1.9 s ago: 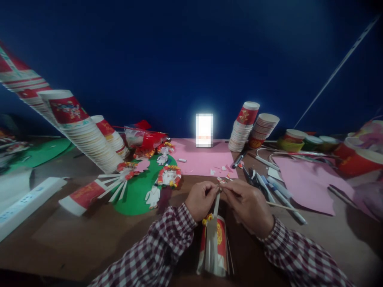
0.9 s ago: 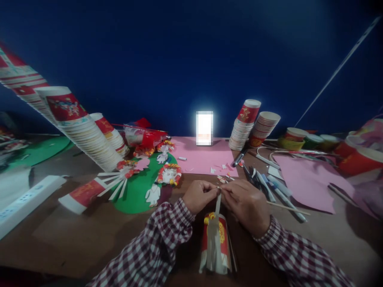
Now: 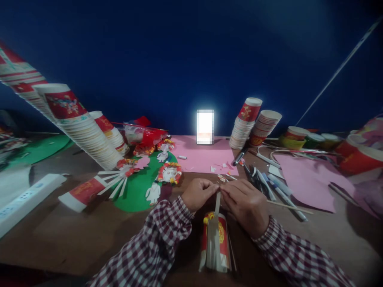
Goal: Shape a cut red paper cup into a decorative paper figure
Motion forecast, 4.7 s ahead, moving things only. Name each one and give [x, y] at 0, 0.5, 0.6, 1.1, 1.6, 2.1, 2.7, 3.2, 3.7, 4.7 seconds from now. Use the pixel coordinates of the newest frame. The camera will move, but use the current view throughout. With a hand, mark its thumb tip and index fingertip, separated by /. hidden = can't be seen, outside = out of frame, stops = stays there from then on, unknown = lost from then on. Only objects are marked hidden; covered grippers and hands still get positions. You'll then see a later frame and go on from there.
fringed red paper cup piece: [214, 240] [215, 238] [215, 238] [216, 238] [219, 237] [215, 234] [216, 233] [215, 228] [219, 227] [215, 222]
left hand: [221, 185]/[216, 197] [217, 184]/[217, 191] [217, 184]/[217, 190] [218, 187]/[218, 190] [219, 181]/[217, 194] [219, 184]/[216, 196] [219, 185]/[219, 189] [218, 187]/[212, 175] [221, 190]/[215, 176] [220, 187]/[214, 177]

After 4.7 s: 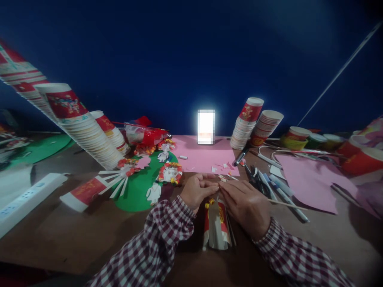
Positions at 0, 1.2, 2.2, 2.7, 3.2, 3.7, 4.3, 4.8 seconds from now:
left hand: [222, 188]/[215, 178] [220, 184]/[220, 192] [222, 189]/[220, 188] [220, 183]/[221, 190] [221, 186]/[221, 191] [220, 187]/[221, 190] [222, 191]/[220, 187] [221, 191]/[215, 179]

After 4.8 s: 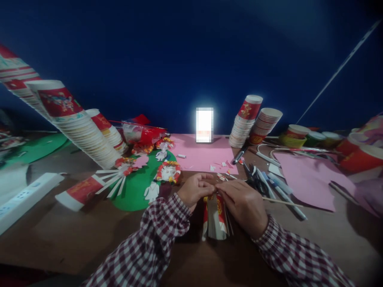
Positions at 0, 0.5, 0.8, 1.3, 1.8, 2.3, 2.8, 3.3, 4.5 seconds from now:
fringed red paper cup piece: [215, 216] [216, 216] [215, 216] [212, 213] [213, 208] [214, 202] [214, 201] [214, 194] [216, 195]
thin wooden skewer: [270, 199] [272, 200] [270, 199] [271, 197] [274, 201] [272, 203] [277, 215] [273, 213] [278, 211]
left hand: [219, 189]/[213, 178] [219, 186]/[215, 182] [218, 187]/[214, 181] [215, 189]/[212, 181] [213, 188]/[213, 179] [213, 179]/[211, 173] [214, 194]/[211, 177] [210, 177]/[209, 173] [210, 177]/[212, 175]
right hand: [222, 192]/[216, 187] [223, 192]/[218, 188] [221, 193]/[216, 188] [223, 193]/[217, 182] [222, 194]/[216, 184] [222, 191]/[218, 182] [223, 188]/[220, 179] [221, 192]/[218, 178] [222, 195]/[223, 179]

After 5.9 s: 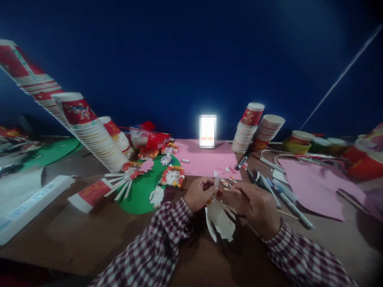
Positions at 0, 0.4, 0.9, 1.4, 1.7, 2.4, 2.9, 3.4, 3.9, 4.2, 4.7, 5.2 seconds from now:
fringed red paper cup piece: [219, 215] [218, 220] [218, 222] [222, 218] [222, 219] [222, 218] [217, 223] [220, 229] [222, 233] [225, 231] [225, 234] [228, 232]
thin wooden skewer: [281, 211] [278, 208] [277, 203] [277, 202] [277, 202] [277, 207] [277, 205] [276, 203] [274, 205] stops
left hand: [221, 187]/[219, 188] [222, 188]/[222, 183] [224, 190]/[225, 186] [222, 187]/[223, 188] [222, 187]/[224, 188] [224, 189]/[225, 189] [223, 189]/[225, 192] [221, 186]/[219, 199] [222, 188]/[223, 195] [222, 190]/[223, 195] [223, 191]/[225, 195] [224, 188]/[225, 200]
right hand: [234, 192]/[231, 191] [234, 190]/[227, 185] [235, 189]/[227, 184] [234, 191]/[227, 185] [233, 190]/[226, 185] [231, 192]/[224, 185] [230, 193]/[224, 188] [229, 196]/[222, 189] [228, 193]/[223, 190] stops

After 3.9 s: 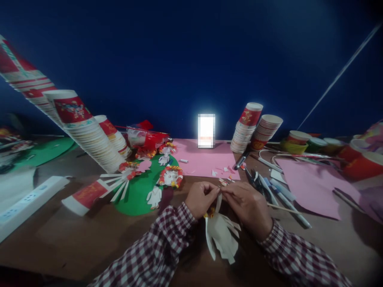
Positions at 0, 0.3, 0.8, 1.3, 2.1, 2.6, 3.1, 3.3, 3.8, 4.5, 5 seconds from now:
fringed red paper cup piece: [221, 234] [224, 232] [224, 235] [227, 233] [213, 232] [212, 231] [212, 230] [212, 230] [215, 226] [217, 230] [211, 230]
left hand: [220, 189]/[221, 195] [221, 190]/[222, 195] [222, 191]/[223, 196] [223, 189]/[223, 200] [223, 194]/[218, 205] [221, 190]/[216, 204] [222, 189]/[218, 202] [222, 190]/[218, 202] [220, 190]/[219, 199] [221, 192]/[221, 198] [223, 195]/[215, 190]

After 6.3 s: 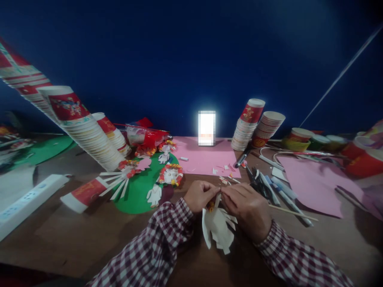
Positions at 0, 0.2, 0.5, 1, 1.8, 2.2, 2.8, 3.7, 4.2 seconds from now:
fringed red paper cup piece: [217, 225] [214, 223] [217, 224] [218, 224] [220, 222] [218, 221] [219, 218] [215, 218] [221, 209]
left hand: [221, 188]/[220, 198] [221, 189]/[221, 197] [221, 189]/[222, 195] [222, 190]/[223, 192] [224, 193]/[216, 183] [224, 195]/[219, 187] [224, 194]/[225, 195] [223, 191]/[222, 191] [222, 184]/[224, 195]

